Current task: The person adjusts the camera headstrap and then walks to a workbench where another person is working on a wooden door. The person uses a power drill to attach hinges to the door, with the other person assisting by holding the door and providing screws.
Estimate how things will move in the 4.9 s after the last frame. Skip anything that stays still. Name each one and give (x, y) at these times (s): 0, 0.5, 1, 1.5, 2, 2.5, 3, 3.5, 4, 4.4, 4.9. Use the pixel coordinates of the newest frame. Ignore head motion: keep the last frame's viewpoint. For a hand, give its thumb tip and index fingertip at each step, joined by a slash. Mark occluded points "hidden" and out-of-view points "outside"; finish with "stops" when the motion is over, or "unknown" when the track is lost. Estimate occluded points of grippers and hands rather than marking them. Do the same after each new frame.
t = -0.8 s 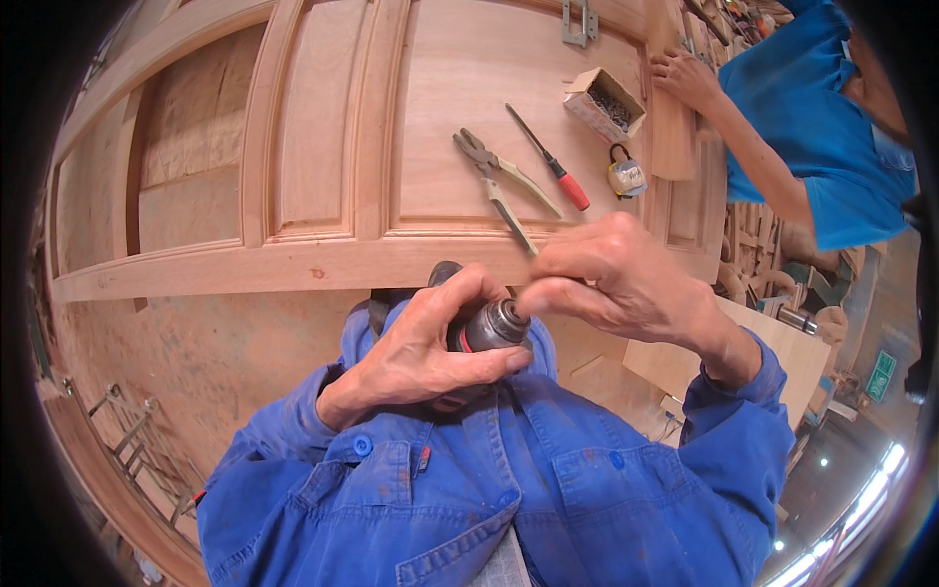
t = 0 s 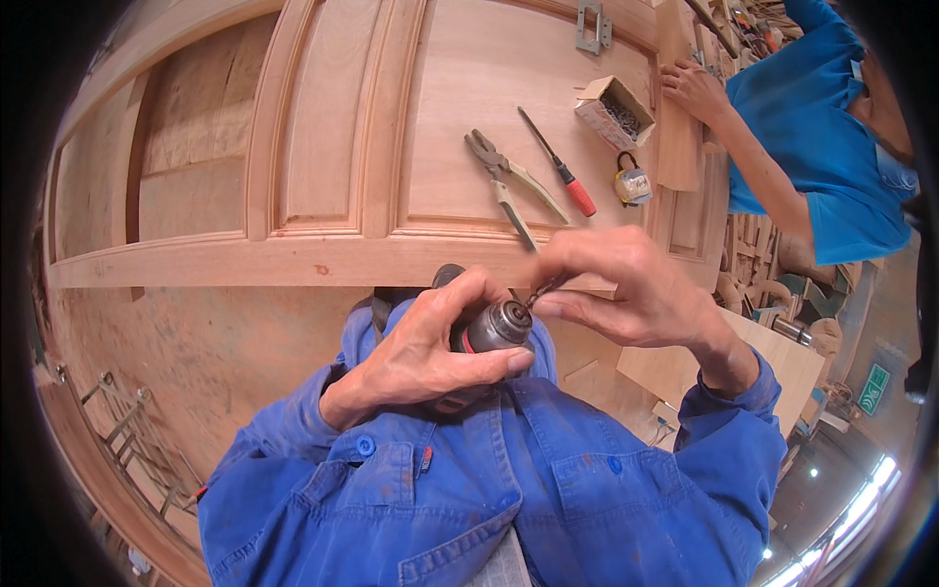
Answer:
black and grey cordless drill: (477, 326) (474, 320) (472, 312) (476, 311) (478, 310) (475, 315) (476, 316) (478, 321) (477, 323) (479, 327) (456, 272)
small thin drill bit: (540, 292) (518, 298) (517, 290) hidden hidden hidden hidden hidden (538, 308) (510, 267) (487, 235)
left hand: (522, 362)/(505, 319) (521, 360)/(504, 314) (526, 349)/(503, 305) (528, 349)/(506, 308) (528, 351)/(509, 306) (519, 356)/(499, 313) (526, 363)/(509, 314) (530, 368)/(515, 318) (526, 373)/(513, 324) (526, 378)/(514, 325) (510, 398)/(498, 299)
right hand: (535, 300)/(545, 296) (524, 311)/(541, 296) (534, 304)/(535, 288) (534, 300)/(552, 289) (529, 291)/(559, 307) (516, 305)/(545, 285) (541, 316)/(555, 294) (536, 320)/(554, 300) (533, 326)/(550, 309) (538, 314)/(591, 317) (506, 236)/(497, 236)

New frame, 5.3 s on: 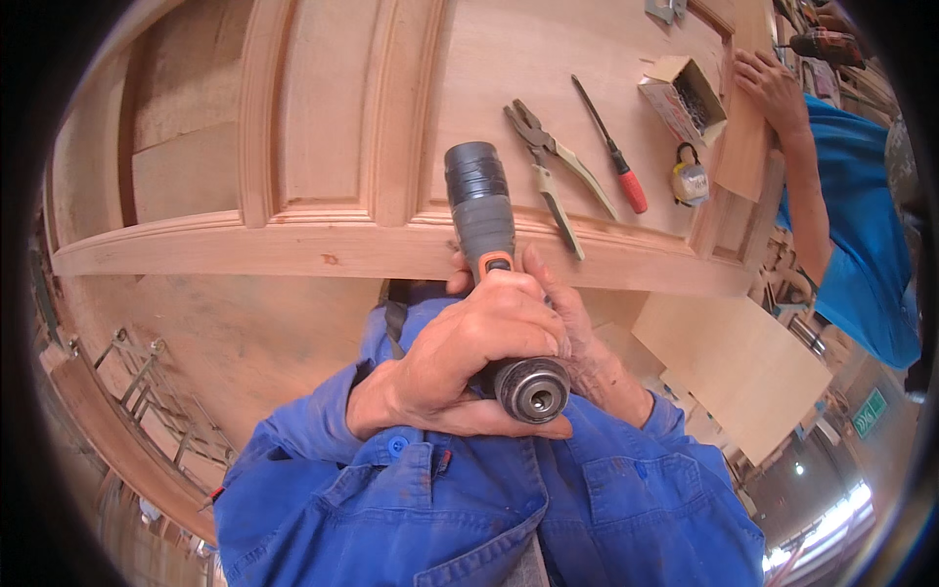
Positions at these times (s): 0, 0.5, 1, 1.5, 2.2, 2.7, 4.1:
black and grey cordless drill: (499, 293) (614, 339) (609, 375) (607, 376) (596, 375) (600, 371) (592, 300)
small thin drill bit: (558, 273) (588, 304) (601, 344) (597, 352) (584, 357) (593, 350) hidden
left hand: (554, 443)/(555, 349) (574, 422)/(638, 366) (554, 423)/(617, 395) (562, 419)/(615, 392) (554, 415)/(603, 385) (553, 411)/(606, 384) (603, 406)/(640, 343)
right hand: (526, 251)/(485, 260) (638, 340)/(599, 311) (632, 381)/(601, 352) (628, 383)/(600, 360) (613, 383)/(586, 363) (621, 378)/(595, 357) (615, 329)/(602, 299)

